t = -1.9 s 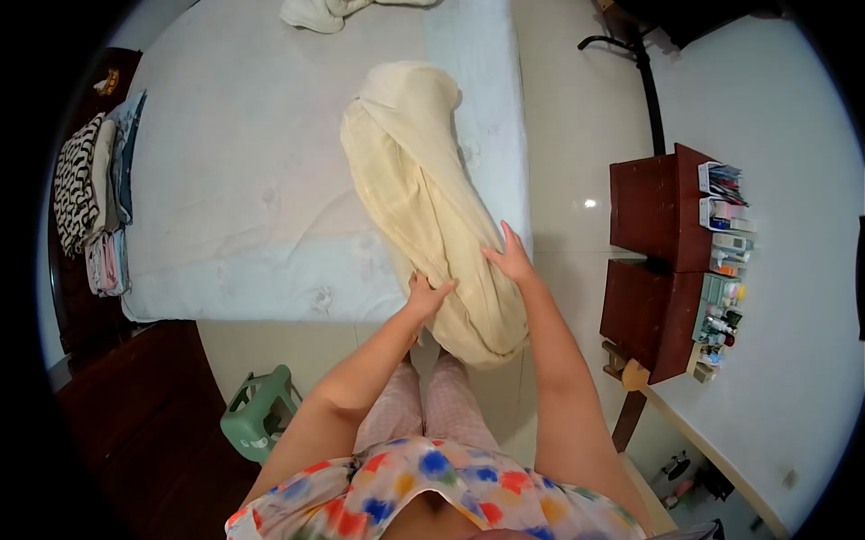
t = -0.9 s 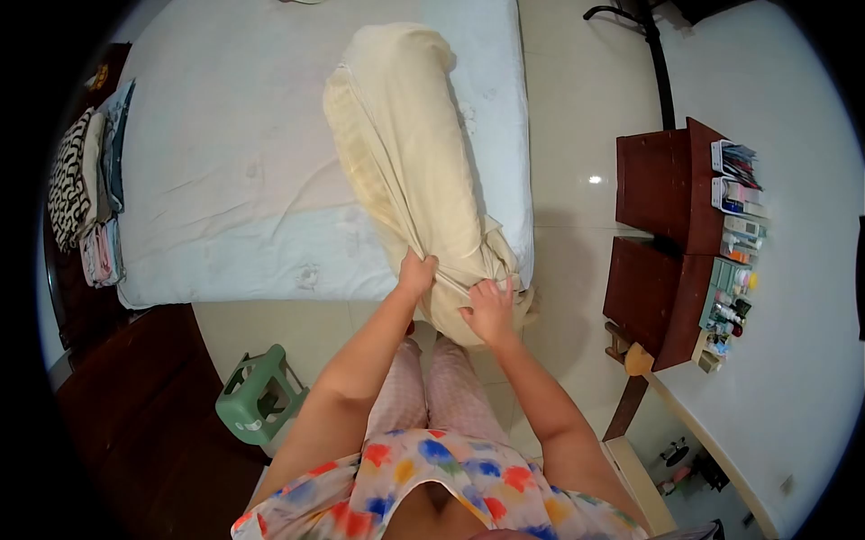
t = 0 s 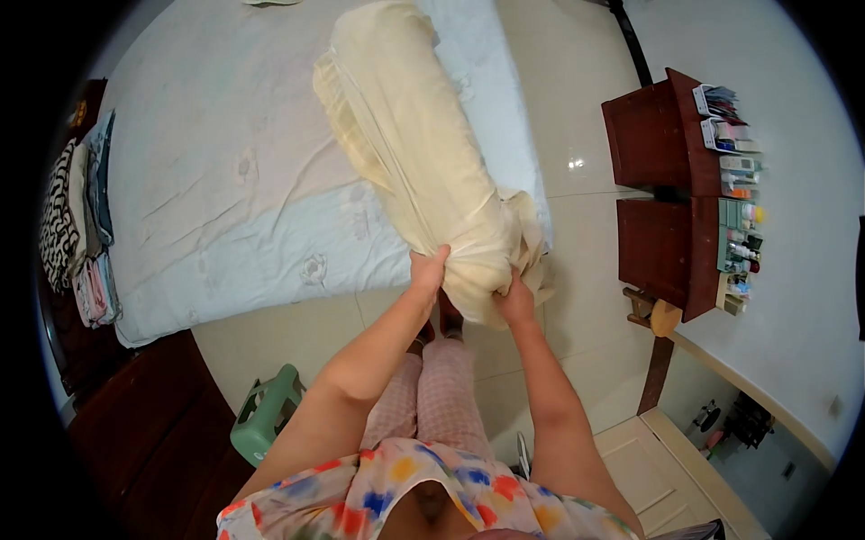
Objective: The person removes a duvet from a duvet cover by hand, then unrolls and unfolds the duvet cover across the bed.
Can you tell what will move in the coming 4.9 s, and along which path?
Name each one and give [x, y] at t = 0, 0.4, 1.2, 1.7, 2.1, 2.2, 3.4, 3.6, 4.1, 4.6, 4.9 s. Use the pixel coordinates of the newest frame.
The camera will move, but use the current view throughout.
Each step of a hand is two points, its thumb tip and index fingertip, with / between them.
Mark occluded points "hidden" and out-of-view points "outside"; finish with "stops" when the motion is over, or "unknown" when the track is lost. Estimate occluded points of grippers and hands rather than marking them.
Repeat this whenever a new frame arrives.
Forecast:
cream duvet in its cover: [422, 162] [437, 162] [458, 146] [492, 134] [496, 132] [497, 131] [500, 160] [498, 177] [502, 191] [513, 186] [493, 176]
left hand: [448, 246]/[424, 242] [451, 208]/[405, 194] [481, 277]/[488, 252] [490, 264]/[468, 227] [486, 245]/[474, 220] [464, 181]/[438, 162] [479, 284]/[464, 242] [478, 295]/[457, 254] [487, 279]/[475, 256] [479, 285]/[469, 249] [472, 294]/[462, 278]
right hand: [492, 294]/[510, 260] [480, 293]/[479, 271] [470, 215]/[506, 191] [512, 209]/[537, 187] [497, 204]/[518, 173] [505, 201]/[523, 175] [503, 208]/[521, 180] [515, 261]/[548, 241] [495, 296]/[515, 285] [556, 213]/[570, 197] [519, 197]/[540, 183]

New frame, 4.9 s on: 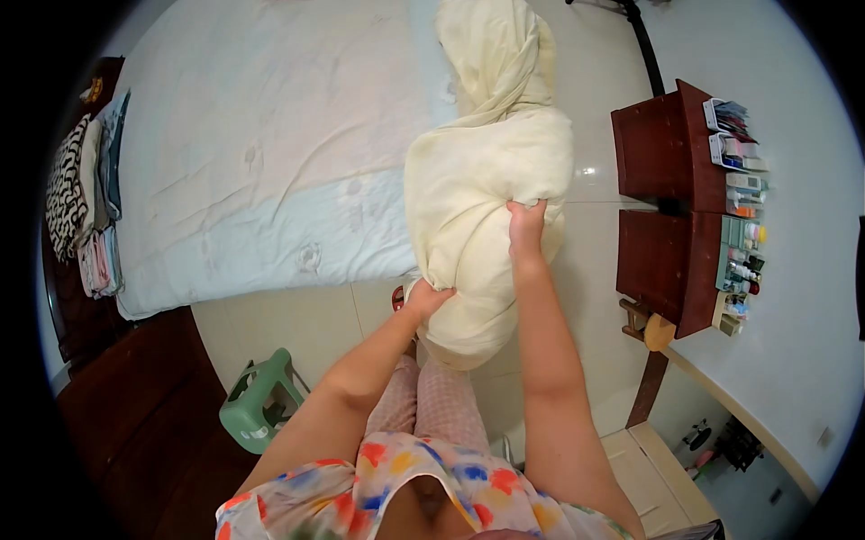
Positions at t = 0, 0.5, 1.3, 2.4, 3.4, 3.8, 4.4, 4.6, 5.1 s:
cream duvet in its cover: [487, 178] [493, 190] [495, 207] [516, 209] [467, 164] [438, 168] [426, 173] [426, 176] [415, 182]
left hand: [458, 293]/[451, 277] [476, 356]/[478, 332] [425, 175]/[409, 173] [467, 279]/[468, 256] [426, 274]/[410, 245] [433, 295]/[428, 280] [413, 279]/[394, 257] [410, 281]/[392, 258] [403, 275]/[397, 261]
right hand: [509, 200]/[532, 188] [467, 302]/[520, 260] [497, 274]/[511, 243] [564, 206]/[574, 186] [503, 204]/[531, 187] [405, 208]/[410, 175] [485, 184]/[501, 171] [514, 194]/[543, 190] [425, 295]/[428, 254]

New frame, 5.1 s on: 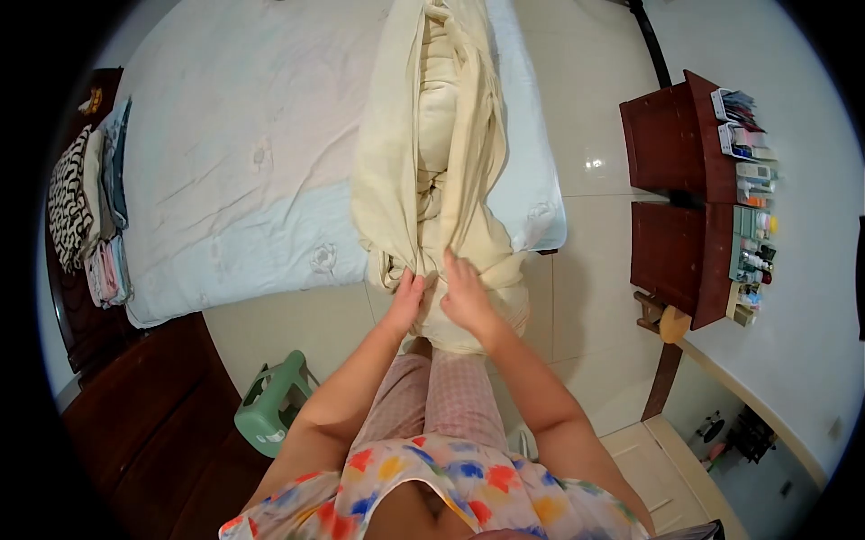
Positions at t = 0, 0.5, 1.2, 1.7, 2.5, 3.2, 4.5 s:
cream duvet in its cover: [432, 178] [432, 194] [427, 225] [421, 245] [409, 246] [388, 278] [420, 135]
left hand: [425, 273]/[417, 259] [419, 252]/[410, 249] [407, 300]/[376, 279] [401, 299]/[378, 274] [375, 281]/[379, 275] [390, 388]/[369, 352] [371, 149]/[387, 148]
right hand: [447, 292]/[449, 252] [486, 293]/[488, 272] [441, 359]/[438, 345] [397, 347]/[397, 339] [460, 343]/[442, 348] [437, 394]/[448, 366] [509, 284]/[559, 210]

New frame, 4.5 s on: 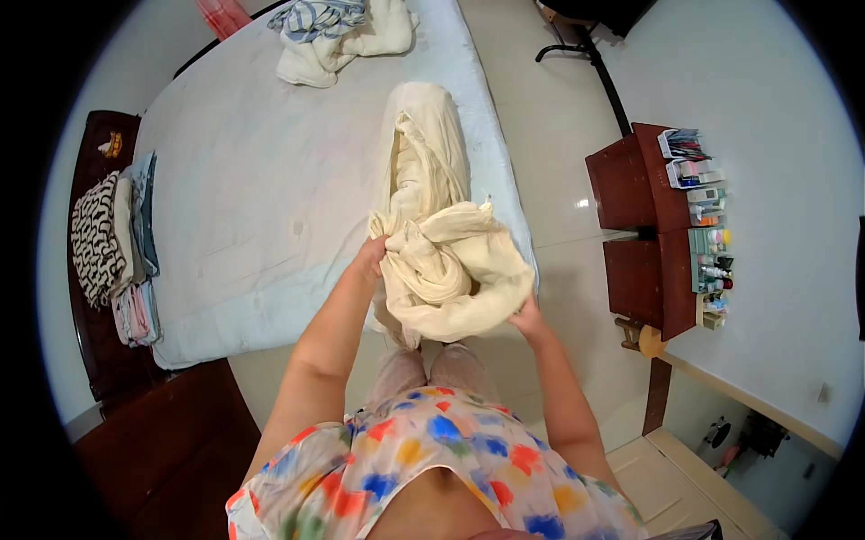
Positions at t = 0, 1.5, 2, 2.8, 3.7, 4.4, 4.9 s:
cream duvet in its cover: [435, 227] [408, 215] [411, 215] [408, 219] [405, 222] [403, 243] [412, 253]
left hand: [402, 235]/[412, 233] [389, 267]/[421, 222] [380, 260]/[391, 229] [386, 256]/[390, 230] [372, 227]/[371, 212] [388, 235]/[391, 210] [413, 235]/[415, 210]
right hand: [495, 314]/[523, 267] [414, 247]/[417, 227] [452, 228]/[467, 212] [431, 211]/[443, 206] [429, 333]/[426, 330] [425, 321]/[425, 314] [398, 322]/[396, 328]

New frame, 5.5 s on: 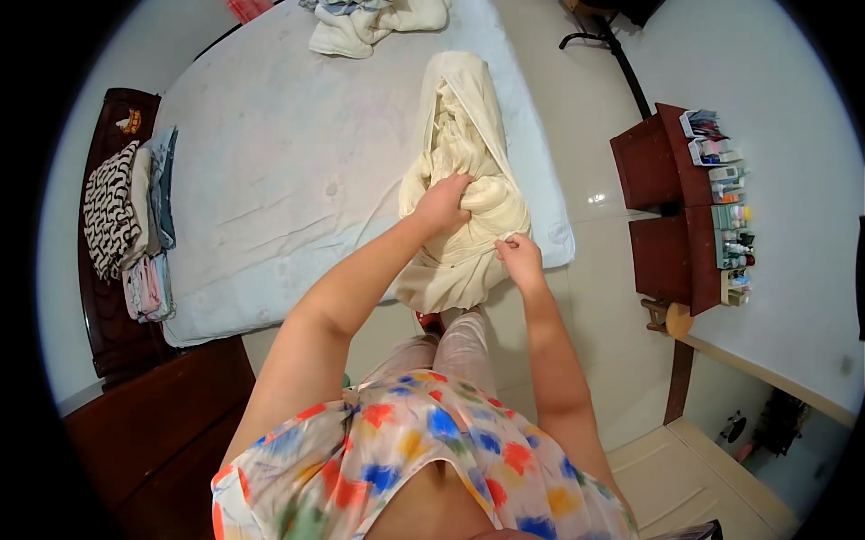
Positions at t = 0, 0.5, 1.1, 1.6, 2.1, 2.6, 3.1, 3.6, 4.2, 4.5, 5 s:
cream duvet in its cover: [465, 186] [451, 183] [444, 192] [447, 197] [434, 197] [420, 204] [413, 203] [385, 219] [358, 234] [364, 228] [356, 230]
left hand: [465, 213]/[471, 182] [459, 226]/[463, 199] [434, 292]/[441, 282] [464, 305]/[464, 292] [408, 297]/[400, 294] [377, 275]/[380, 269] [357, 269]/[356, 264] [341, 278]/[347, 279] [306, 280]/[299, 272] [323, 288]/[310, 278] [323, 291]/[312, 283]
right hand: [490, 245]/[499, 245] [466, 235]/[472, 177] [475, 219]/[485, 196] [481, 218]/[491, 193] [467, 249]/[471, 218] [419, 223]/[443, 202] [415, 218]/[424, 195] [377, 249]/[378, 221] [341, 289]/[335, 277] [348, 276]/[337, 256] [322, 259]/[307, 251]

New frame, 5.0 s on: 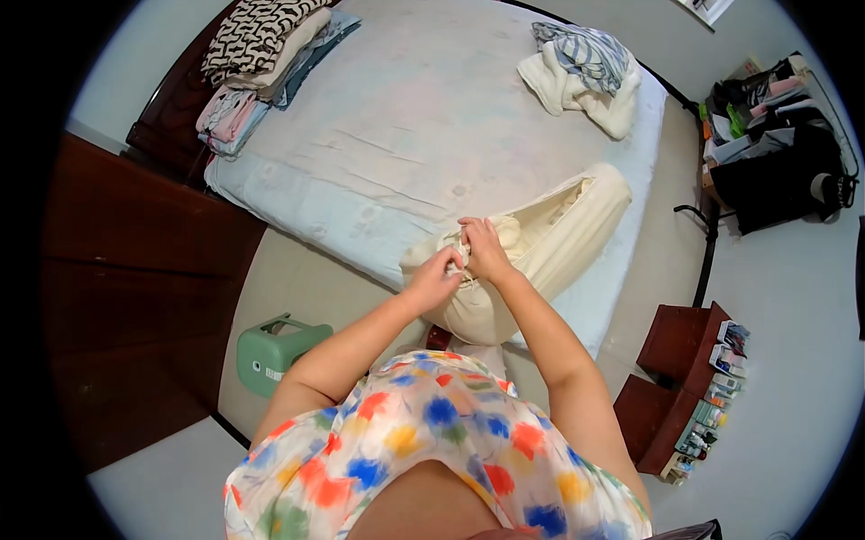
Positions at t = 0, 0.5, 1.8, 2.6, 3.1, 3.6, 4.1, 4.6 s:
cream duvet in its cover: [516, 256] [526, 258] [534, 264] [533, 261] [532, 260] [535, 261] [528, 264] [495, 270]
left hand: [460, 277]/[457, 265] [455, 267]/[449, 258] [491, 250]/[490, 247] [475, 273]/[467, 265] [482, 278]/[482, 271] [472, 265]/[473, 246] [437, 263]/[425, 243] [374, 261]/[369, 250]
right hand: [464, 251]/[460, 236] [487, 250]/[489, 243] [499, 266]/[490, 246] [489, 257]/[488, 247] [492, 255]/[489, 243] [493, 261]/[495, 251] [530, 251]/[528, 247] [490, 253]/[496, 253]

